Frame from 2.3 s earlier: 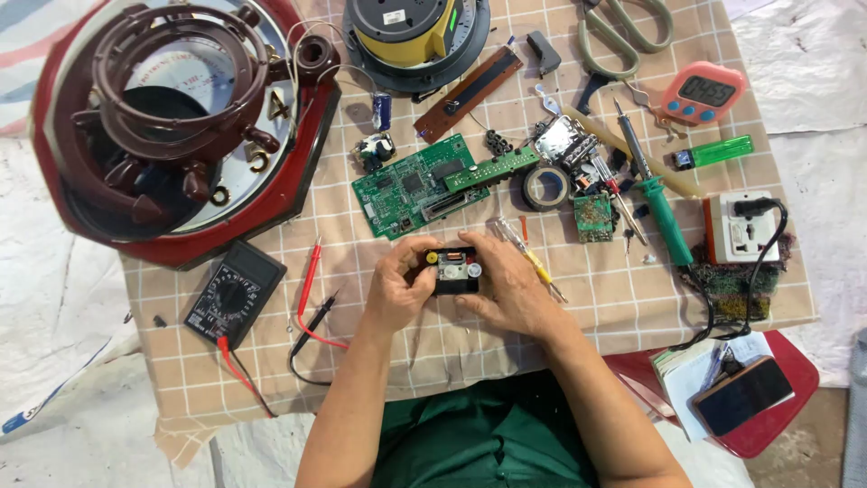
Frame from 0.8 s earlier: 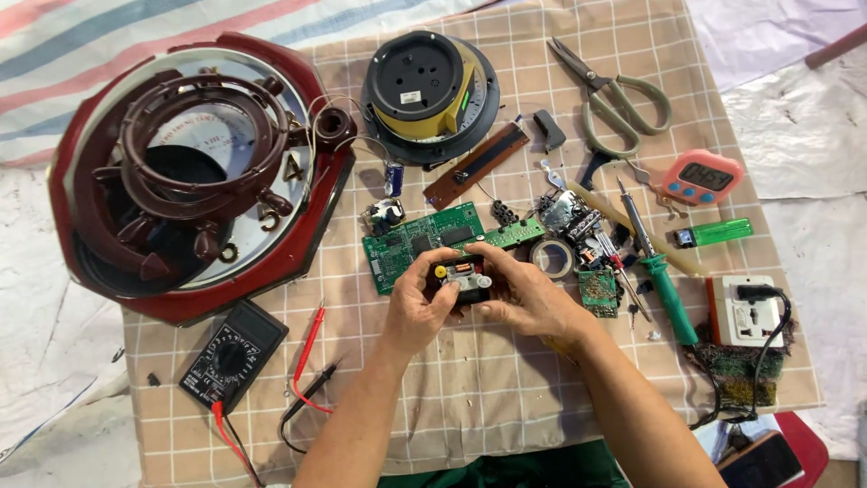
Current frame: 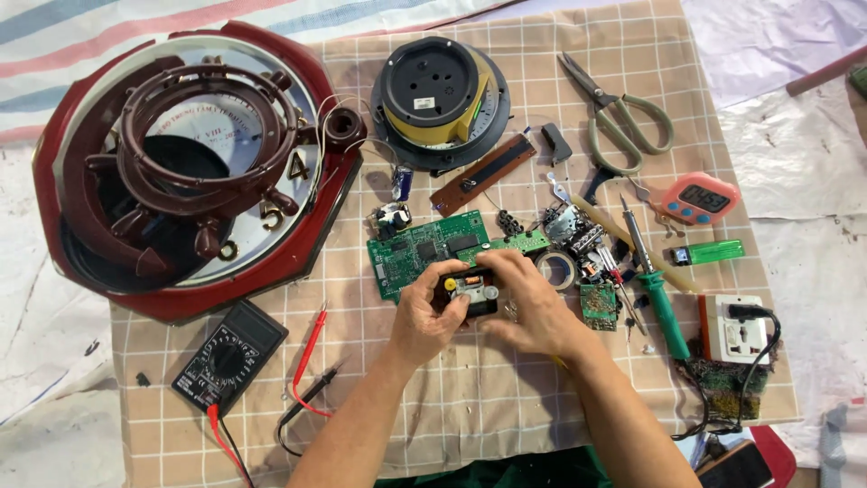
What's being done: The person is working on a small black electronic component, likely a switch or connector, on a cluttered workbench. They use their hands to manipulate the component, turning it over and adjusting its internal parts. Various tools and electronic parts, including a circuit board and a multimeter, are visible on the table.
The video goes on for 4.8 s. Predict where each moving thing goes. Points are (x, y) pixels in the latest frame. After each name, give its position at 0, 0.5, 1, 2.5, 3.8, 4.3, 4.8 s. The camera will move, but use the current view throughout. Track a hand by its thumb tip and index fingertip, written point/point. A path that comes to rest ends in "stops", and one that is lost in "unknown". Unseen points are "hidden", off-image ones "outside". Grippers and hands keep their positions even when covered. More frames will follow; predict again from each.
black clock movement with yellow gear: (470, 293) (485, 293) (487, 299) (476, 343) (468, 336) (472, 340) (489, 349)
left hand: (468, 302)/(470, 271) (466, 294)/(454, 262) (464, 286)/(466, 278) (438, 319)/(479, 307) (441, 322)/(472, 296) (442, 316)/(471, 301) (473, 348)/(467, 328)
right hand: (476, 333)/(477, 258) (482, 322)/(490, 263) (487, 326)/(490, 270) (482, 384)/(472, 316) (477, 340)/(463, 332) (471, 371)/(465, 311) (486, 380)/(488, 318)

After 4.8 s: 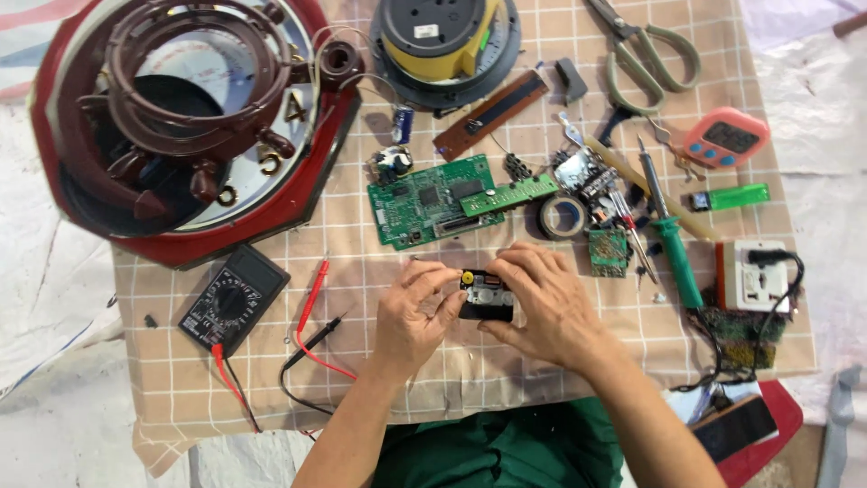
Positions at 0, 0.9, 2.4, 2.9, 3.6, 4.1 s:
left hand: (470, 294)/(464, 274) (472, 279)/(476, 269) (486, 292)/(484, 287) (500, 291)/(496, 285) (513, 291)/(507, 293) (488, 288)/(476, 273)
right hand: (484, 327)/(486, 265) (479, 317)/(504, 265) stops

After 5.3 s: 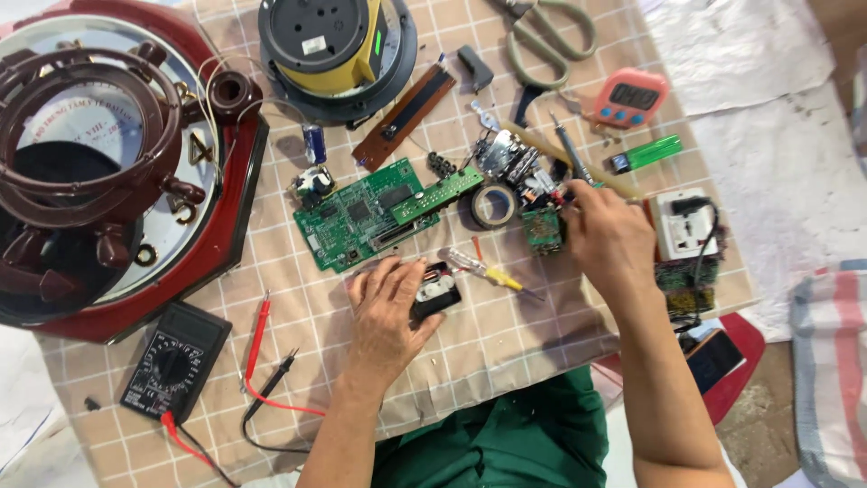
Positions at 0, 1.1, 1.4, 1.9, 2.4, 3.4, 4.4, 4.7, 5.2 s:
black clock movement with yellow gear: (435, 291) (421, 281) (421, 281) (413, 275) (409, 276) stops
small circuit board with yellow transformer: (543, 230) (543, 230) (529, 242) (537, 245) (571, 273) (437, 326) (448, 320) (445, 315) (460, 312)
left hand: (444, 314)/(423, 263) (431, 302)/(409, 258) (430, 300)/(410, 257) (426, 293)/(397, 253) (422, 294)/(396, 254) (435, 338)/(424, 306) (471, 331)/(451, 298) (464, 305)/(462, 299) (441, 309)/(452, 285)
right hand: (568, 215)/(569, 184) (546, 220)/(549, 179) (552, 224)/(550, 180) (531, 267)/(536, 221) (577, 288)/(570, 239) (500, 319)/(484, 280) (454, 338)/(448, 296) (455, 334)/(447, 297) (469, 328)/(461, 282)

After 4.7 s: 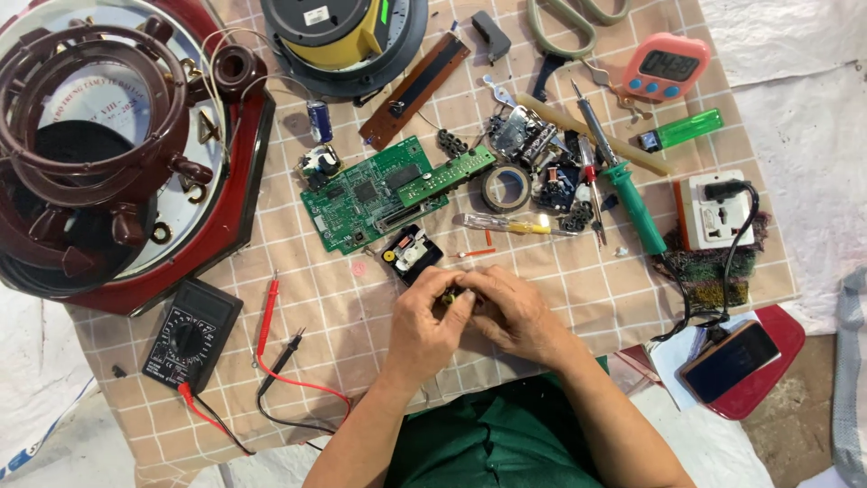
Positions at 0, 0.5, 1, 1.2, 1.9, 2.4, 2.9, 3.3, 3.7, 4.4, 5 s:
small circuit board with yellow transformer: (454, 297) (469, 295) (470, 298) (472, 298) (474, 293) (477, 293) (475, 291) (468, 292) (474, 298) (465, 283) (459, 281)
black plastic plate with copper coil: (557, 188) (557, 188) (557, 188) (557, 188) (557, 188) (557, 188) (557, 188) (557, 188) (557, 188) (557, 188) (562, 237)
left hand: (473, 288)/(472, 281) (450, 291)/(462, 266) (458, 290)/(463, 278) (457, 289)/(464, 278) (450, 300)/(458, 274) (473, 316)/(470, 277) (464, 309)/(462, 272) (470, 311)/(457, 272) (468, 310)/(461, 282) (449, 286)/(445, 265) (455, 286)/(446, 267)
right hand: (463, 316)/(457, 278) (478, 311)/(471, 264) (479, 314)/(468, 272) (482, 313)/(473, 271) (485, 308)/(478, 267) (490, 307)/(482, 270) (485, 314)/(476, 261) (486, 316)/(478, 267) (491, 305)/(478, 270) (563, 221)/(574, 204) (584, 264)/(580, 253)

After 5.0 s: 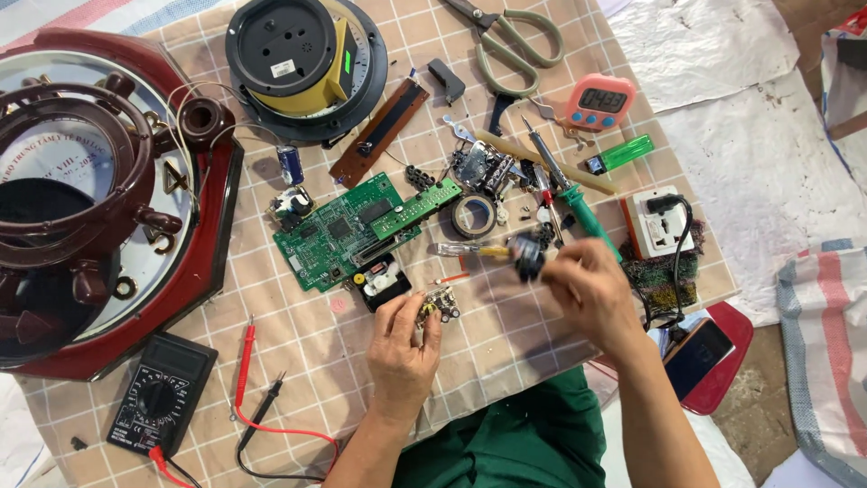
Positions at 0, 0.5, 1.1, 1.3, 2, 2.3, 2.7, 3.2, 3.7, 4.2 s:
black plastic plate with copper coil: (527, 258) (504, 306) (512, 304) (510, 308) stops
left hand: (433, 312)/(422, 296) (481, 318)/(494, 293) (483, 320)/(485, 294) (494, 331)/(486, 302) (486, 329)/(476, 305) (485, 328)/(475, 307) (483, 327)/(471, 307) (481, 332)/(474, 306) (485, 332)/(478, 306) (500, 338)/(489, 295)
right hand: (549, 280)/(544, 270) (530, 310)/(518, 312) (522, 320)/(526, 297) (517, 318)/(518, 296) (508, 315)/(507, 303) (507, 312)/(506, 312) (545, 278)/(538, 280) (499, 312)/(492, 310) (499, 304)/(489, 301) (522, 291)/(506, 295)

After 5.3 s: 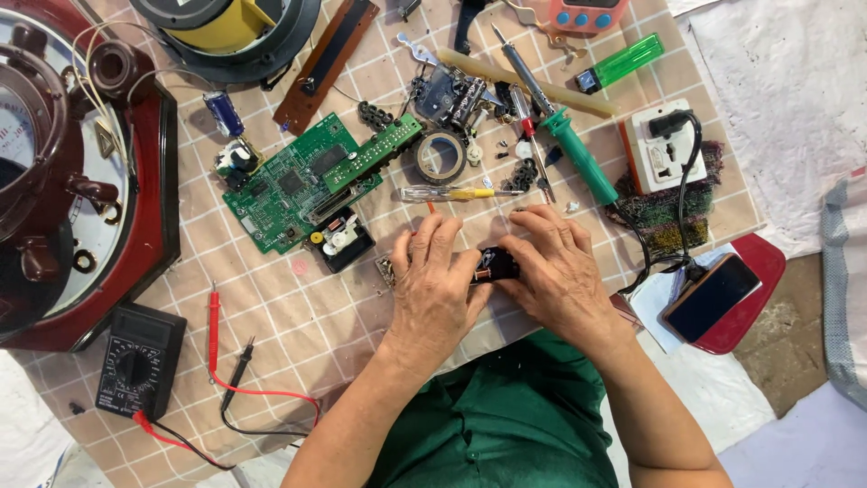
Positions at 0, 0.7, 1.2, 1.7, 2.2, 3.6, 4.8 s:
black plastic plate with copper coil: (494, 264) (492, 263) (488, 264) (487, 263) (488, 263) (474, 269) (475, 267)
left hand: (487, 287)/(474, 261) (484, 287)/(476, 260) (481, 286)/(479, 248) (475, 289)/(470, 247) (474, 288)/(468, 249) (452, 279)/(439, 280) (468, 284)/(454, 286)
right hand: (495, 279)/(500, 243) (493, 279)/(501, 241) (493, 260)/(490, 254) (502, 269)/(502, 255) (480, 277)/(480, 266) (478, 252)/(485, 257) (476, 282)/(475, 280)

